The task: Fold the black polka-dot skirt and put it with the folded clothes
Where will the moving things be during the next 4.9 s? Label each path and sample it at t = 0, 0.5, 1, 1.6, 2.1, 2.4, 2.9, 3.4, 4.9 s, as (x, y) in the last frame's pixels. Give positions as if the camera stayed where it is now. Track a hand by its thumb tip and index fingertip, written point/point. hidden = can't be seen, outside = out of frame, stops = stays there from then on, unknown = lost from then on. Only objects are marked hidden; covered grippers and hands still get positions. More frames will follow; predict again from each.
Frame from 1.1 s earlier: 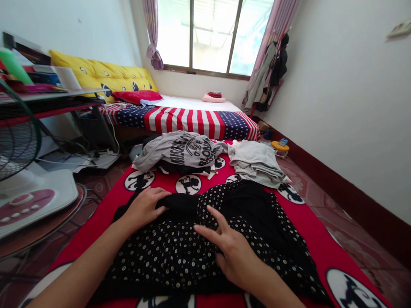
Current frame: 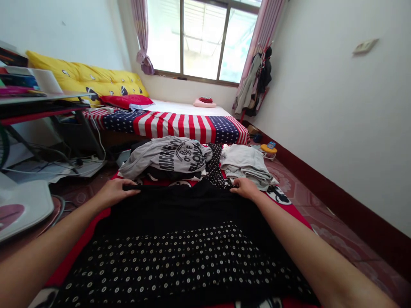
black polka-dot skirt: (187, 238) (189, 237) (189, 237) (191, 229) (192, 222) (190, 225) (194, 232) (191, 238) (189, 241)
left hand: (140, 190)/(137, 189) (145, 187)/(150, 179) (185, 191)/(187, 188) (187, 201)/(191, 189) (188, 201)/(191, 188) (189, 201)/(191, 188) (171, 192)/(176, 188) (161, 193)/(161, 186) (144, 186)/(155, 179)
right hand: (232, 188)/(234, 185) (236, 182)/(238, 180) (219, 182)/(225, 179) (221, 164)/(221, 163) (217, 145)/(217, 147) (224, 142)/(224, 144) (233, 142)/(236, 141) (230, 144)/(234, 143) (249, 191)/(245, 187)

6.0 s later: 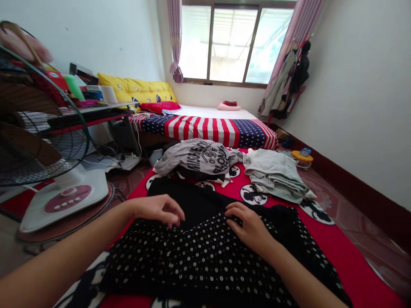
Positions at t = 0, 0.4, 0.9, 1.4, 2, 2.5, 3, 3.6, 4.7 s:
black polka-dot skirt: (215, 244) (214, 241) (214, 244) (216, 254) (210, 260) (217, 253) (217, 253) (220, 255) (212, 255)
left hand: (179, 221)/(184, 219) (198, 197)/(210, 186) (186, 189)/(189, 188) (159, 204)/(170, 203) (160, 206)/(164, 205) (162, 194)/(159, 194) (158, 196)/(156, 189) (139, 257)/(157, 250) (105, 217)/(107, 222)
right hand: (231, 218)/(226, 217) (220, 205)/(221, 199) (225, 207)/(221, 203) (231, 218)/(223, 216) (209, 252)/(206, 254) (231, 209)/(233, 208) (240, 211)/(239, 203) (256, 247)/(246, 234) (275, 242)/(271, 238)

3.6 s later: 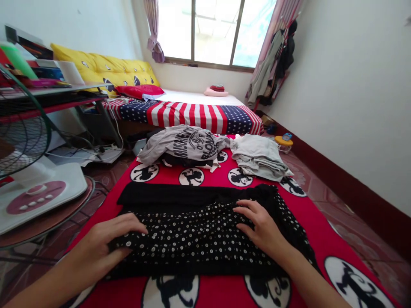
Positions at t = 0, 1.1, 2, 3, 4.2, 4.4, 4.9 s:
left hand: (127, 245)/(146, 236) (82, 211)/(87, 216) (163, 190)/(164, 187) (207, 221)/(218, 214) (224, 215)/(223, 194) (225, 214)/(222, 194) (187, 217)/(192, 206)
right hand: (241, 222)/(233, 212) (258, 216)/(255, 213) (261, 198)/(263, 202) (271, 206)/(275, 218) (273, 187)/(276, 189) (250, 181)/(254, 171) (225, 211)/(223, 205)

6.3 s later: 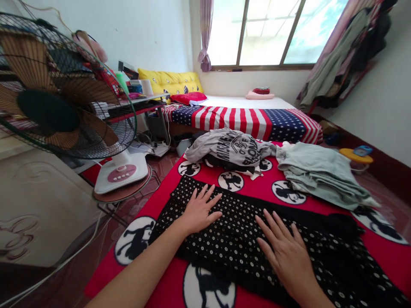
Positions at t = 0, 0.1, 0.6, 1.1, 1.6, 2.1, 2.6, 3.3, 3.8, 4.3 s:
black polka-dot skirt: (250, 240) (251, 240) (255, 240) (274, 251) (319, 262) (316, 268) (293, 256) (332, 277) (339, 188) (343, 139)
left hand: (222, 214)/(224, 195) (216, 211)/(218, 197) (187, 194)/(182, 195) (216, 201)/(223, 197) (296, 234)/(304, 218) (312, 274)/(312, 233) (264, 218)/(250, 196) (309, 255)/(326, 256) (271, 236)/(282, 232) (268, 236)/(280, 232)
right hand: (258, 238)/(255, 218) (261, 238)/(256, 219) (212, 242)/(214, 212) (225, 206)/(229, 194) (354, 243)/(352, 235) (321, 235)/(323, 214) (321, 234)/(320, 223) (339, 266)/(339, 255) unknown

